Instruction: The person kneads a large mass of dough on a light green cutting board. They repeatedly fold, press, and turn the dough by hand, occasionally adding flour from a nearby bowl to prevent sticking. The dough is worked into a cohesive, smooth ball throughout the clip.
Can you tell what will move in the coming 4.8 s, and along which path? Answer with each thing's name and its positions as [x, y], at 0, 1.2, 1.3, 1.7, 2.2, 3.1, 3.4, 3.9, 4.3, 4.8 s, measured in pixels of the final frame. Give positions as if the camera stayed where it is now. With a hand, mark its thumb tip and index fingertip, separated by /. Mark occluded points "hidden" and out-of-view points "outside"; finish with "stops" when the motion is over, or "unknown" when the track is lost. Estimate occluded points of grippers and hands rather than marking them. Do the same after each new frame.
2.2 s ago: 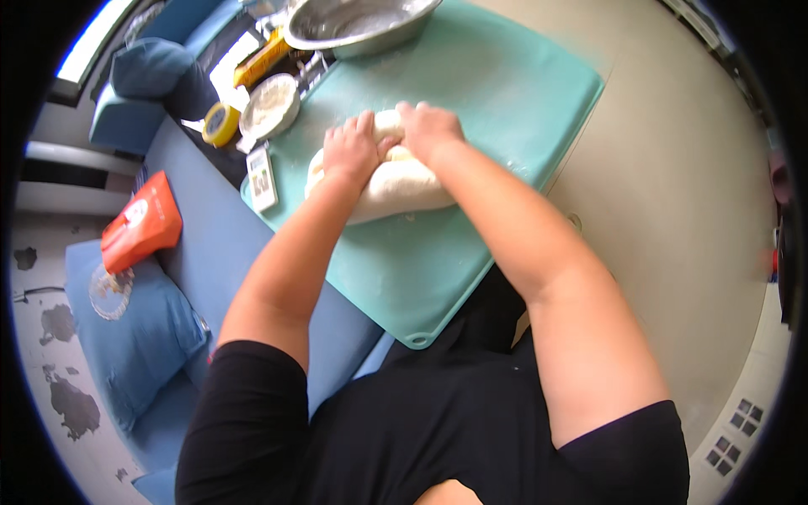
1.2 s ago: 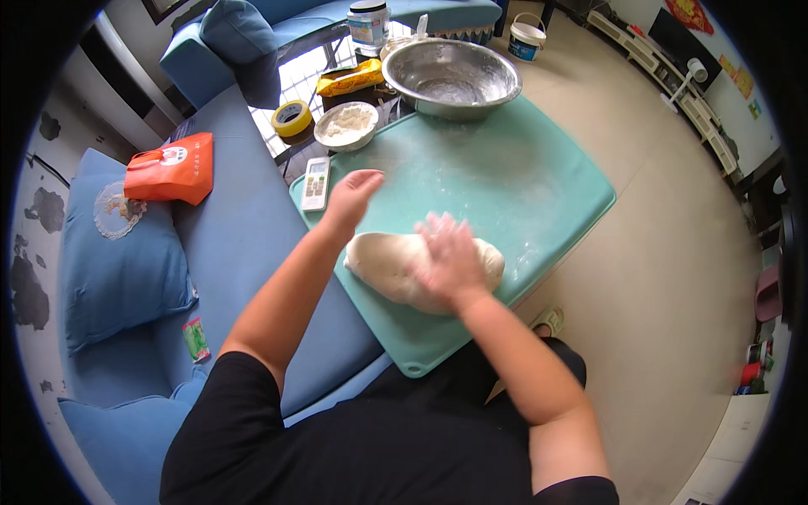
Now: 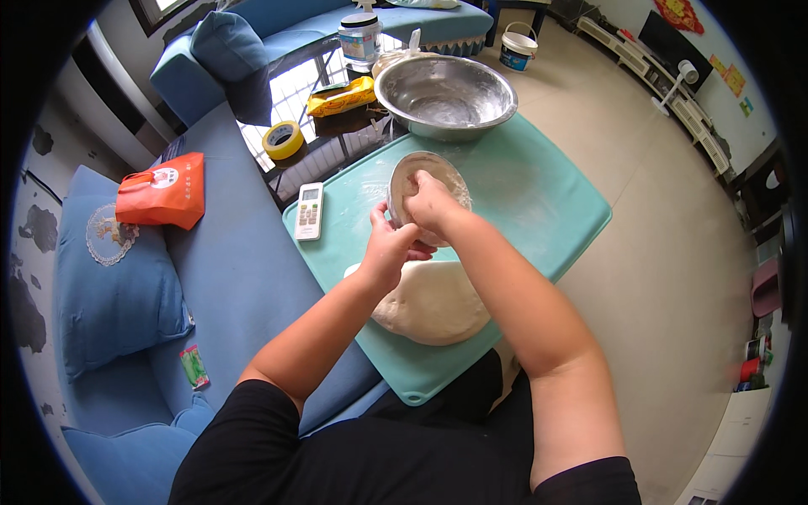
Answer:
large white dough: [427, 303] [427, 303] [427, 303] [411, 297] [445, 222] [432, 262] [434, 286] [432, 265] [431, 256] [434, 279]
small bowl of flour: [429, 197] [368, 173] [368, 174] [357, 171] stops
left hand: [418, 228]/[393, 204] [358, 195]/[365, 197] [360, 199]/[367, 203] [367, 252]/[354, 222] [429, 205]/[395, 183] [388, 197]/[399, 205] [434, 279]/[417, 231] [441, 207]/[416, 189] [406, 196]/[396, 183] [428, 303]/[439, 270]
right hand: [411, 198]/[412, 178] [422, 162]/[415, 166] [398, 136]/[385, 144] [437, 303]/[448, 266] [482, 186]/[504, 168] [455, 230]/[475, 209] [423, 287]/[462, 236] [433, 211]/[459, 187] [452, 208]/[465, 195] [435, 301]/[446, 249]

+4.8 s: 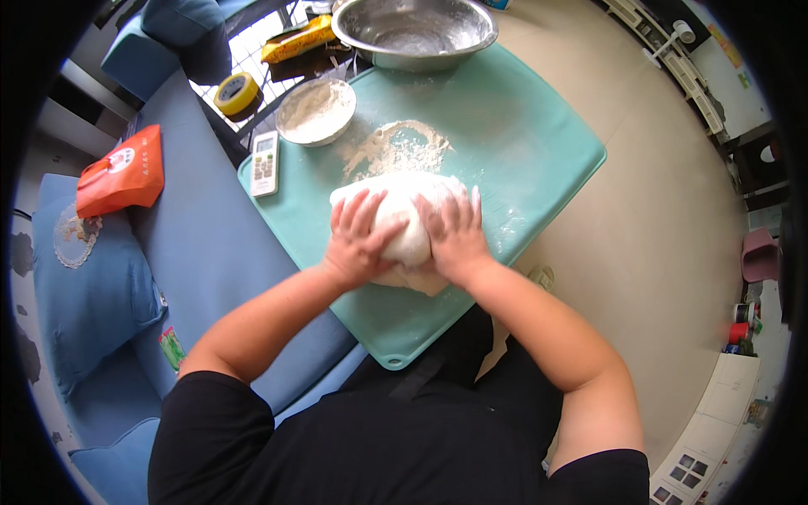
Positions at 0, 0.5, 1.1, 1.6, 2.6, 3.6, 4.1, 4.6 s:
large white dough: [404, 230] [404, 185] [395, 179] stops
light green cutting board: [427, 189] [427, 189] [427, 189] [423, 186] [406, 204] [406, 183] [404, 173] [404, 173]
left hand: [399, 257]/[408, 220] [396, 142]/[387, 113] [348, 280]/[331, 252] [342, 306]/[329, 272] [372, 300]/[370, 276] [371, 241]/[363, 226] [363, 277]/[369, 247] [366, 284]/[370, 256]
right hand: [408, 254]/[415, 194] [402, 148]/[420, 114] [461, 198]/[487, 176] [503, 205]/[504, 224] [529, 196]/[523, 202] [453, 248]/[485, 224] [394, 309]/[398, 275] [397, 317]/[400, 282]

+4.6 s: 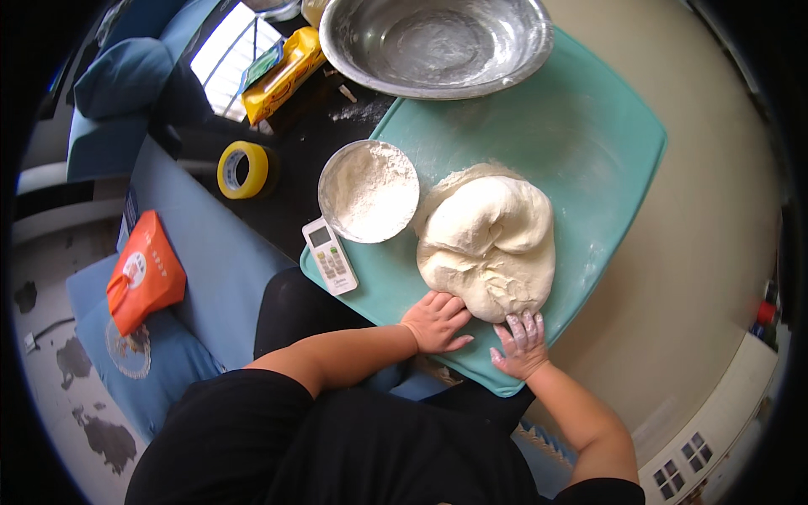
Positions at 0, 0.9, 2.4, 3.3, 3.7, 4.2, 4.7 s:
large white dough: [487, 245] [487, 245] [482, 229] [474, 258] [491, 212] [496, 219] [471, 263]
small bowl of flour: [369, 191] [362, 167] [361, 156] stops
left hand: [469, 339]/[468, 312] [382, 173]/[398, 173] [494, 198]/[495, 156] [456, 301]/[482, 246] [498, 204]/[508, 154] [487, 214]/[502, 177] [441, 305]/[462, 295]
right hand: [493, 349]/[496, 325] [503, 297]/[549, 283] [508, 204]/[534, 163] [474, 295]/[523, 243] [516, 201]/[547, 175] [521, 219]/[549, 184] [471, 301]/[488, 285]

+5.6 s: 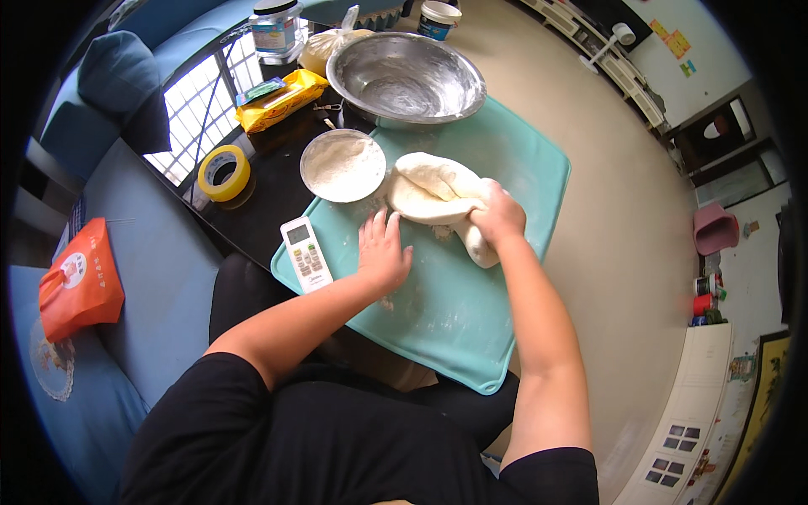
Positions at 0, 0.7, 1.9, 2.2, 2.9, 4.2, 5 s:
large white dough: [442, 199] [502, 252] [452, 257] [450, 242] [450, 252] [438, 272] [446, 243]
left hand: [408, 249]/[393, 213] [469, 223]/[473, 202] [430, 296]/[442, 270] [430, 252]/[439, 231] [459, 181]/[456, 182] [438, 264]/[448, 204] [452, 202]/[463, 175]
right hand: [473, 210]/[485, 181] [530, 275]/[515, 259] [456, 281]/[464, 285] [462, 253]/[462, 253] [493, 197]/[489, 201] [446, 271]/[482, 220] [466, 212]/[490, 189]

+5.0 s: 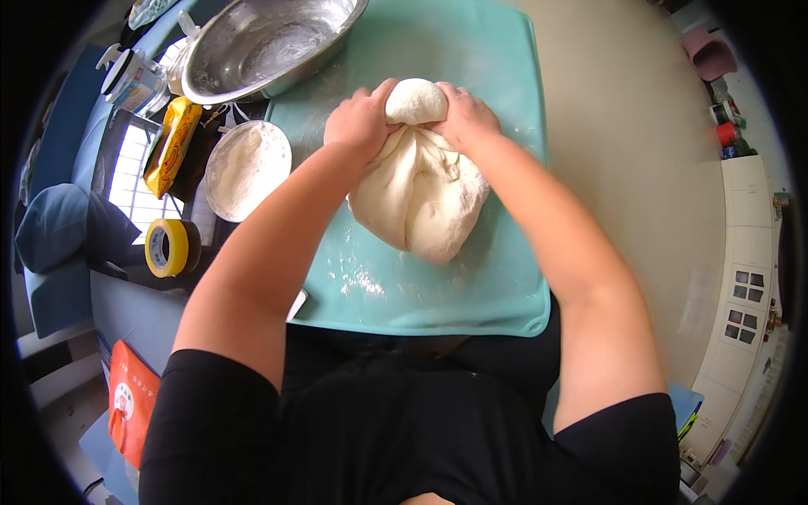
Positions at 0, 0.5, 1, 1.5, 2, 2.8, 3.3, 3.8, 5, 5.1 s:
large white dough: [417, 174] [415, 259] [405, 231] [414, 215] [424, 256] [414, 200] [408, 243] [407, 169] [405, 182] [407, 168]
left hand: [398, 126]/[393, 89] [411, 211]/[406, 175] [401, 145]/[400, 134] [405, 121]/[401, 115] [410, 293]/[421, 225] [396, 170]/[402, 121] [416, 281]/[422, 226] [421, 161]/[409, 103] [429, 192]/[418, 134] [427, 162]/[419, 111]
right hand: [421, 127]/[437, 87] [432, 199]/[439, 167] [413, 137]/[421, 138] [420, 111]/[426, 113] [431, 288]/[437, 206] [426, 160]/[438, 113] [423, 287]/[441, 214] [432, 163]/[441, 100] [447, 188]/[439, 128] [447, 158]/[441, 109]

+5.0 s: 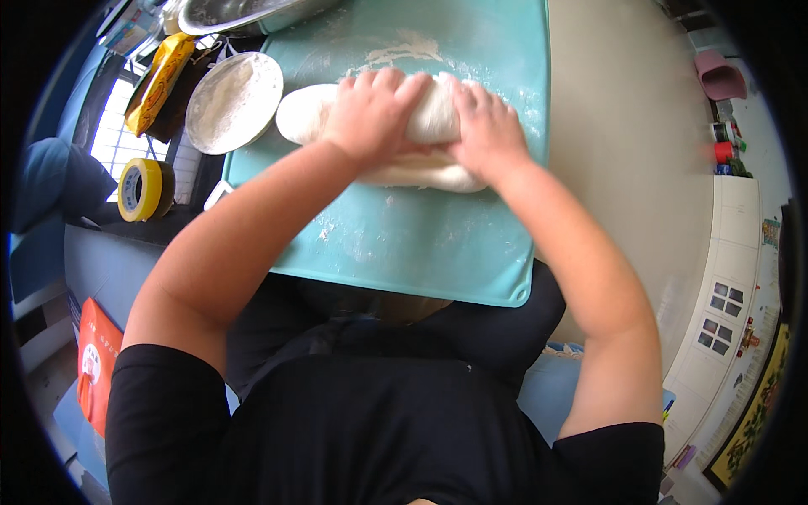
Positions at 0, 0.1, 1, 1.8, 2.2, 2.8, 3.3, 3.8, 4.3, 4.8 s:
large white dough: [404, 129] [407, 116] [403, 170] [417, 99] [416, 142] [408, 135] [410, 109] [394, 112] [384, 157] [401, 142]
left hand: [428, 142]/[425, 79] [429, 111]/[429, 58] [402, 172]/[403, 129] [426, 50]/[410, 45] [414, 106]/[405, 93] [424, 109]/[416, 90] [426, 59]/[420, 51] [390, 147]/[379, 139] [441, 146]/[445, 120] [484, 153]/[471, 125]
right hand: [447, 142]/[448, 79] [450, 112]/[452, 61] [431, 179]/[458, 136] [465, 54]/[472, 62] [449, 96]/[462, 90] [434, 108]/[436, 88] [442, 56]/[450, 44] [458, 147]/[461, 122] [423, 218]/[458, 196] [412, 208]/[450, 217]

